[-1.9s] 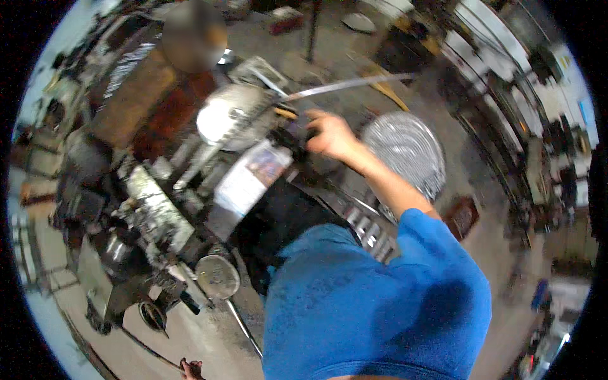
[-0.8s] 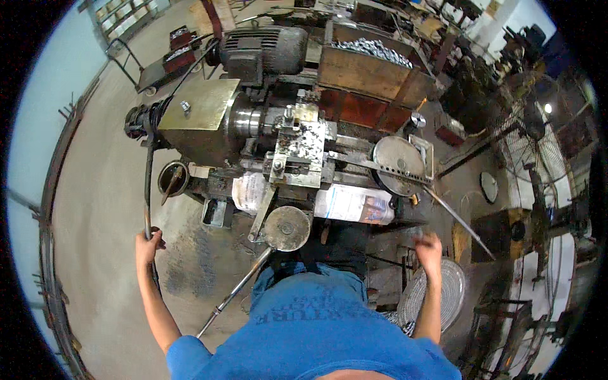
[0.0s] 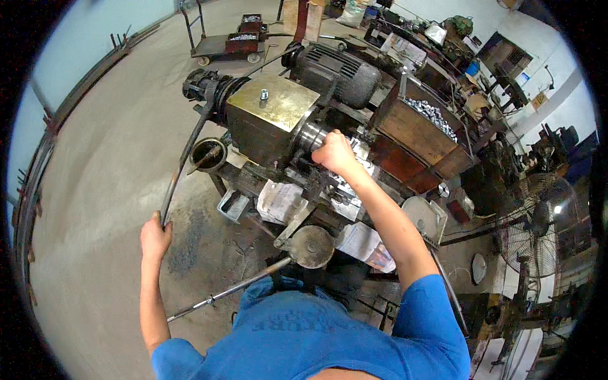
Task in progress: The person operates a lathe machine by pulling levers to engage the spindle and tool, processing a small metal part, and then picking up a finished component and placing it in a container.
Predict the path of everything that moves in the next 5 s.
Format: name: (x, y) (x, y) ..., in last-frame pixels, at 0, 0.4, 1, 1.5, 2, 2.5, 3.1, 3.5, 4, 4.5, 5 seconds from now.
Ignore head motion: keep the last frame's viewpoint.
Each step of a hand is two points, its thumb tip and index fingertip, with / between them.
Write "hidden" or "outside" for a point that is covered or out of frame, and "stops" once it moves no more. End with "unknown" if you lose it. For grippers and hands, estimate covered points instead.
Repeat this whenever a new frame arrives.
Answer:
long curved clamping lever: (172, 190) (135, 166) (147, 184) (147, 184) (147, 184) (147, 184) (147, 184) (147, 197) (170, 184) (178, 170) (184, 142)
long steel feed lever: (449, 288) (449, 288) (449, 288) (436, 296) (410, 302) (450, 285) stops
small metal part: (323, 141) (326, 139) (318, 145) (318, 145) (318, 145) (318, 145) (318, 145) (323, 139) (366, 115) hidden hidden
left hand: (168, 225)/(158, 216) (117, 188)/(117, 184) (215, 203)/(216, 199) (187, 225)/(184, 218) (197, 222)/(195, 216) (226, 203)/(220, 196) (224, 204)/(219, 195) (154, 199)/(141, 196) (173, 201)/(168, 202) (174, 192)/(173, 188) (188, 171)/(187, 171)
right hand: (321, 155)/(326, 148) (324, 150)/(324, 145) (428, 253)/(433, 245) (434, 306)/(441, 304) (397, 323)/(406, 321) (447, 291)/(461, 284) (399, 212)/(406, 195) (323, 165)/(325, 154) (365, 137)/(373, 124) (422, 239)/(428, 224) (374, 369)/(375, 372)

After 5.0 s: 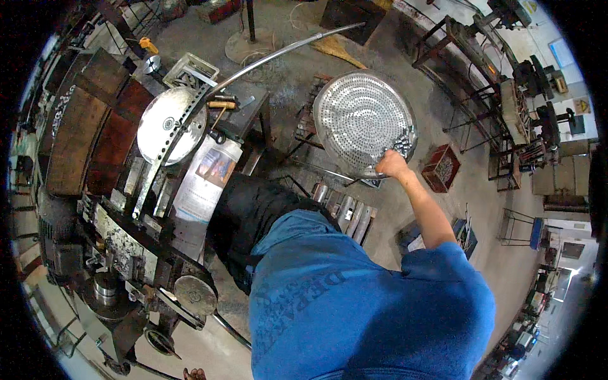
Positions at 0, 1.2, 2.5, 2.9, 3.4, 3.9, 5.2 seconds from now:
long curved clamping lever: (161, 373) (184, 376) outside outside outside outside outside
long steel feed lever: (290, 47) (290, 47) (290, 47) (290, 47) (292, 69) (300, 128) (280, 60)
small metal part: (385, 160) (233, 117) (115, 242) (118, 251) (118, 251) (118, 251) (108, 248)
left hand: (181, 359)/(182, 356) (197, 370)/(193, 374) outside (202, 317)/(196, 319) (222, 336)/(218, 336) (211, 329)/(207, 329) outside
right hand: (380, 162)/(385, 159) (225, 148)/(201, 147) (119, 284)/(109, 279) (194, 128)/(182, 115) (301, 77)/(299, 64) (308, 144)/(314, 126) (118, 277)/(110, 269)

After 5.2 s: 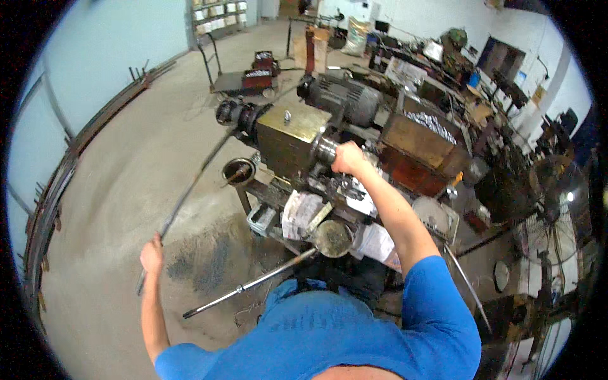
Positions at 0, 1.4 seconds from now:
long curved clamping lever: (176, 211) (170, 225)
small metal part: (337, 154) (456, 143)
left hand: (160, 238)/(156, 243) (184, 243)/(182, 245)
right hand: (338, 165)/(342, 159) (447, 154)/(452, 140)

